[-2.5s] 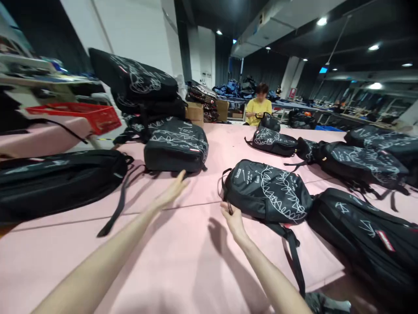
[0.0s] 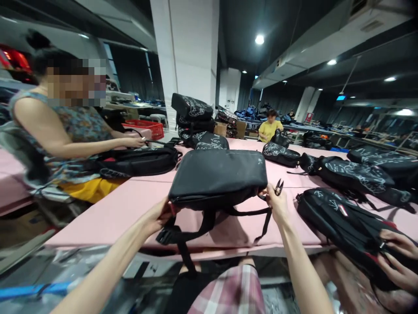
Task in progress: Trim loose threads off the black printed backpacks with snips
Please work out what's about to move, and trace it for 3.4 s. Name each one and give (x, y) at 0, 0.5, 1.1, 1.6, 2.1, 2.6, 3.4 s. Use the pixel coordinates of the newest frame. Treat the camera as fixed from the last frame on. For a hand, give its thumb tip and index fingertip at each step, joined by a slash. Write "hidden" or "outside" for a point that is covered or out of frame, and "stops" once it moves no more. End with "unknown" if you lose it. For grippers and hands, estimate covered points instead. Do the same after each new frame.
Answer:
black backpack with white print: (219, 179) (205, 175) (190, 177) (191, 179) (191, 181) (177, 187) (210, 234)
small black thread snips: (279, 188) (259, 171) (228, 185) hidden hidden hidden (280, 225)
left hand: (177, 196)/(174, 204) (155, 166)/(156, 170) (232, 139)/(226, 138) unknown
right hand: (268, 184)/(261, 186) (249, 168)/(250, 163) (229, 175)/(215, 166) unknown

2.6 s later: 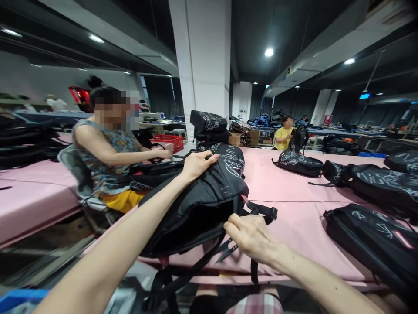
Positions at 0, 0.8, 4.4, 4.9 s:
black backpack with white print: (193, 209) (227, 260) hidden hidden
small black thread snips: hidden (308, 257) (284, 236) (288, 239)
left hand: (218, 156)/(212, 162) outside/(271, 301) unknown
right hand: (233, 226)/(233, 236) (293, 255)/(288, 253) (278, 243)/(286, 236) (290, 236)/(287, 243)

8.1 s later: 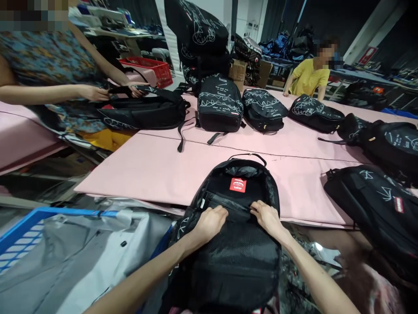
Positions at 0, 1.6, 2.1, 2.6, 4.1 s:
left hand: (224, 212)/(226, 217) (179, 187)/(171, 195) (226, 212)/(222, 211) (127, 190)/(129, 189) (222, 228)/(213, 212)
right hand: (252, 211)/(251, 209) (255, 208)/(253, 210) (254, 210)/(252, 212) (253, 209)/(252, 211) (244, 205)/(247, 206)

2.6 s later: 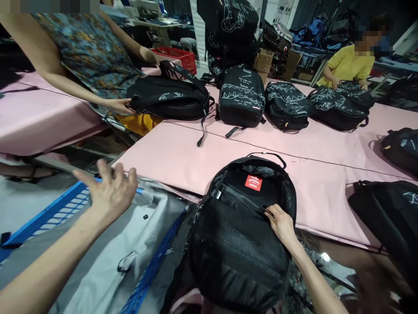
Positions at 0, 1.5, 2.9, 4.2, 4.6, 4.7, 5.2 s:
black backpack with white print: (243, 234) (246, 233) (242, 238) (255, 229) (243, 228) (239, 230) (233, 234)
small black thread snips: hidden hidden (314, 233) (311, 249) (301, 238) (302, 237) (234, 272)
left hand: (153, 174)/(155, 173) (234, 224)/(226, 206) (236, 223)/(226, 209) (296, 168)/(292, 170) (228, 168)/(221, 178) (219, 182)/(212, 189) (202, 208)/(196, 210)
right hand: (267, 211)/(265, 212) (258, 205)/(260, 206) (302, 228)/(299, 222) (305, 240)/(296, 234) (296, 234)/(290, 230) (295, 234)/(291, 228) (232, 272)/(223, 269)

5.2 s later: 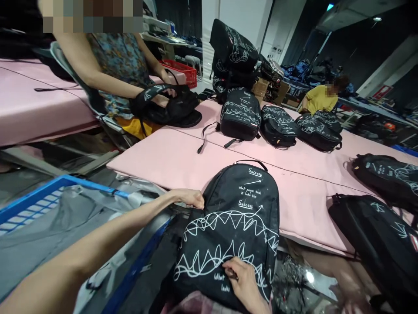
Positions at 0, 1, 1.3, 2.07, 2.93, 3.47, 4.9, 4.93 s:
black backpack with white print: (232, 235) (237, 232) (235, 231) (251, 234) (257, 272) (267, 265) (270, 254) (270, 254)
small black thread snips: (231, 273) (229, 269) (231, 270) (298, 259) (276, 302) outside outside outside
left hand: (205, 209)/(197, 212) (213, 190)/(212, 192) (226, 173)/(225, 170) unknown
right hand: (229, 273)/(221, 270) (233, 272)/(223, 265) (232, 272)/(223, 266) (290, 249)/(276, 242) (260, 299)/(264, 309) outside outside outside

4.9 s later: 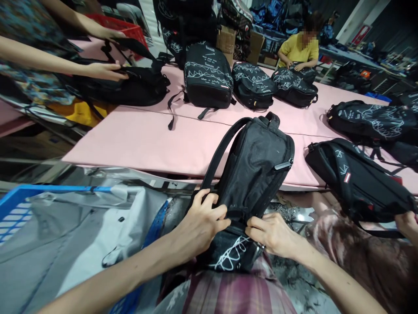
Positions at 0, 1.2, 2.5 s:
black backpack with white print: (247, 192) (230, 187) (224, 202)
small black thread snips: (261, 245) hidden (248, 213)
right hand: (255, 234)/(249, 235) (257, 195)/(256, 175) (237, 214)/(229, 209)

